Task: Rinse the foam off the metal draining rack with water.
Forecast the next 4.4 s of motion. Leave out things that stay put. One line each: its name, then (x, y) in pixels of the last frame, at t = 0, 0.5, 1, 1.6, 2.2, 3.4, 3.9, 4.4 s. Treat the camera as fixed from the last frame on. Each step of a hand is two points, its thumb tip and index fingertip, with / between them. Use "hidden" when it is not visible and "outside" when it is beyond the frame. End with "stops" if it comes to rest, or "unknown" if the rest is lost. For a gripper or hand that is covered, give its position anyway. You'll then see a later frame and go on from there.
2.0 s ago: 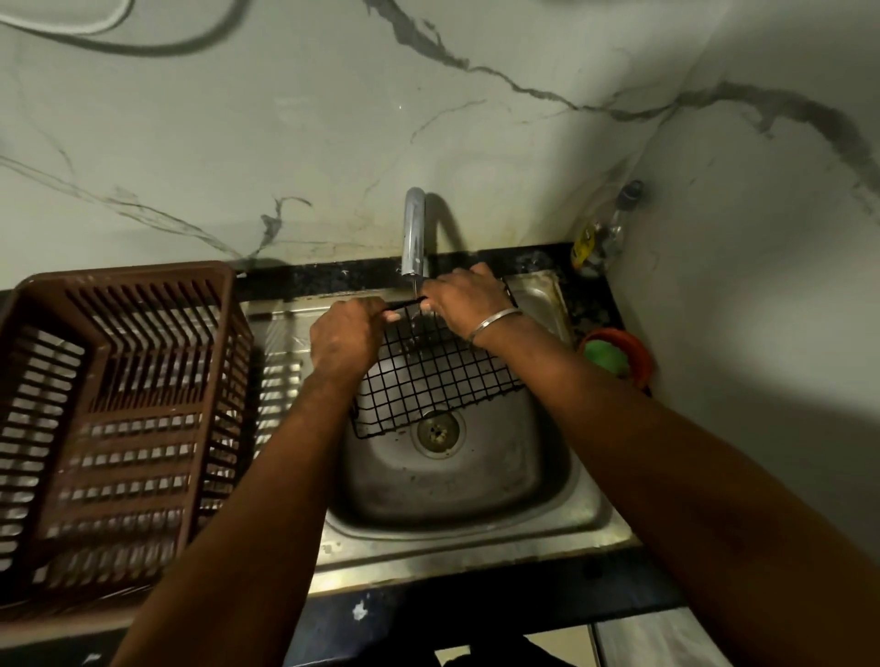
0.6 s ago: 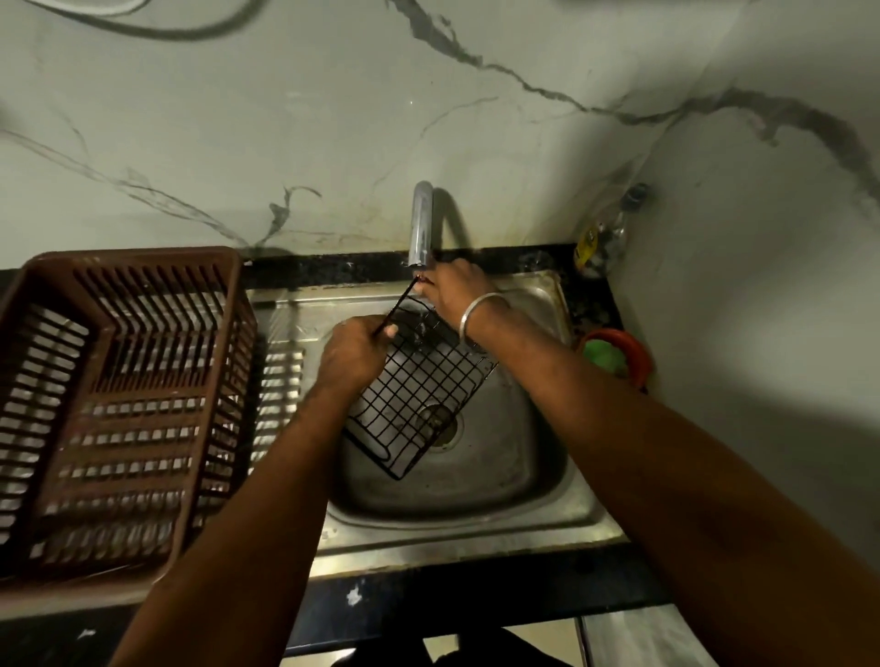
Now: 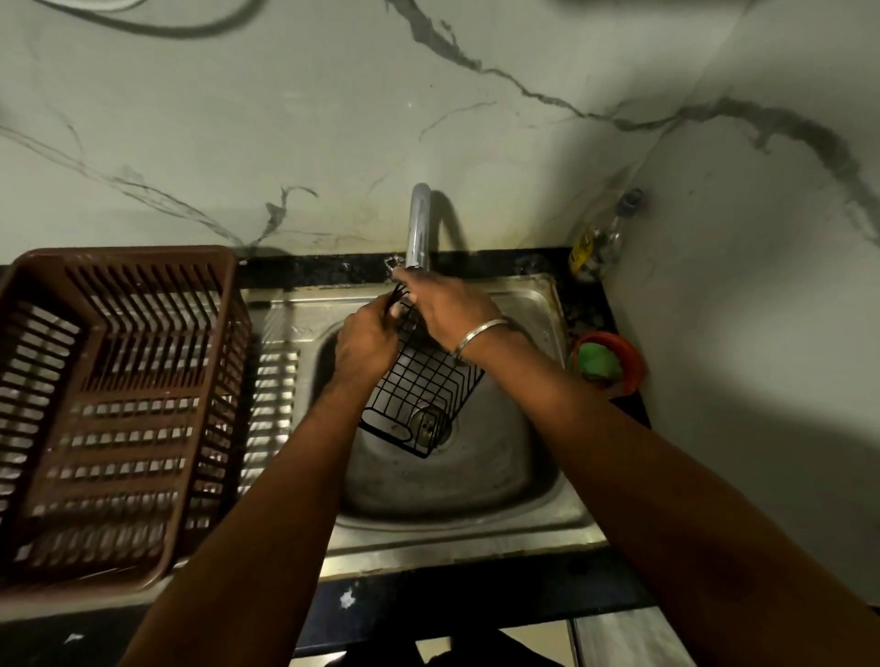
black wire draining rack: (418, 374) (416, 363) (416, 355) (425, 369) (433, 365) (441, 345) (457, 343) (443, 345)
left hand: (397, 301)/(402, 288) (393, 309)/(385, 280) (375, 297)/(381, 271) (378, 313)/(391, 282) (380, 304)/(377, 301) (372, 342)/(384, 349) (386, 347)/(394, 337) (374, 357)/(381, 346)
right hand: (416, 296)/(400, 263) (423, 302)/(400, 265) (467, 302)/(437, 264) (427, 299)/(406, 274) (437, 306)/(420, 263) (457, 300)/(452, 287) (405, 317)/(398, 316) (432, 310)/(422, 318)

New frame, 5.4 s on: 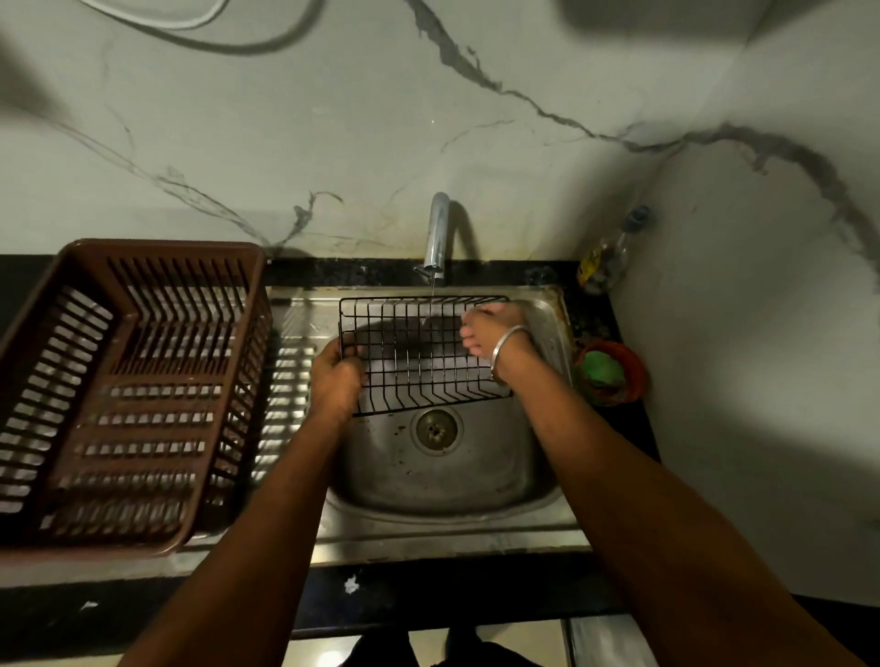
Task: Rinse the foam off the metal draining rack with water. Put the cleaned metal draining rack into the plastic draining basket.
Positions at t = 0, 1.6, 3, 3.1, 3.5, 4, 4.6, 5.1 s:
black wire draining rack: (425, 355) (430, 357) (460, 372) (454, 370) (423, 378) (430, 343) (451, 324) (456, 321)
left hand: (357, 364)/(366, 340) (362, 365)/(369, 343) (353, 351)/(402, 359) (370, 343)/(382, 343) (350, 388)/(348, 337) (344, 320)/(316, 272) (320, 290)/(333, 261) (320, 285)/(338, 264)
right hand: (466, 318)/(465, 317) (428, 280)/(435, 265) (513, 328)/(514, 325) (519, 321)/(516, 322) (510, 358)/(514, 322) (525, 305)/(538, 284) (580, 293)/(570, 274) (586, 283)/(567, 269)

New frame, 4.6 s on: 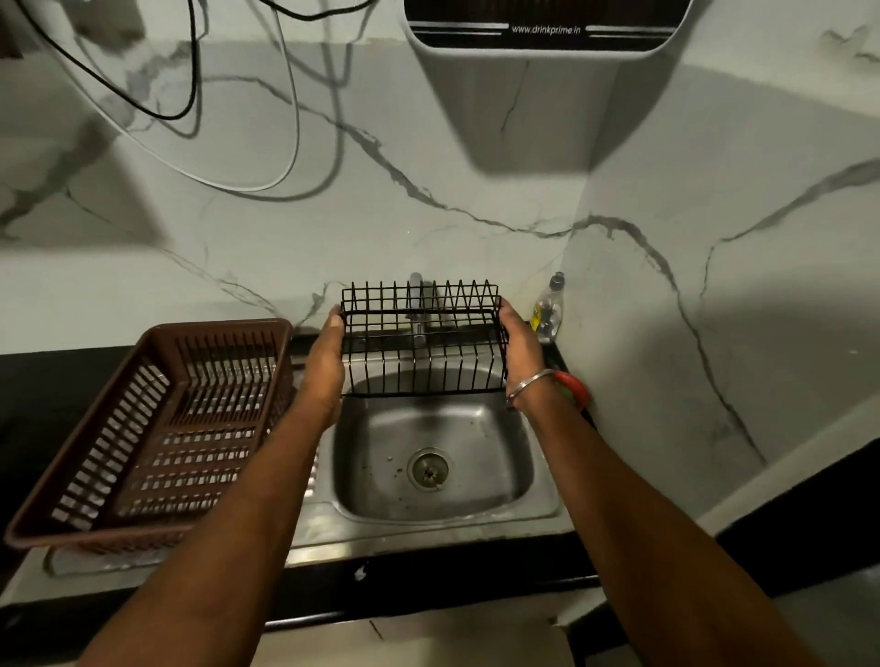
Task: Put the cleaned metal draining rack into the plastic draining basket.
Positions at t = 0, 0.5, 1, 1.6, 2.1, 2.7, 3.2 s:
black wire draining rack: (422, 338) (425, 335) (427, 368) (343, 344) (178, 371) (193, 418) (204, 434)
left hand: (340, 314)/(346, 305) (341, 310)/(349, 307) (346, 338)/(353, 338) (249, 349)/(249, 350) (117, 416)/(119, 420) (159, 450)/(154, 461) (184, 480)/(183, 484)
right hand: (501, 311)/(498, 305) (501, 303)/(495, 302) (503, 321)/(499, 328) (399, 289)/(396, 290) (218, 299)/(219, 298) (199, 351)/(197, 355) (211, 369)/(207, 375)

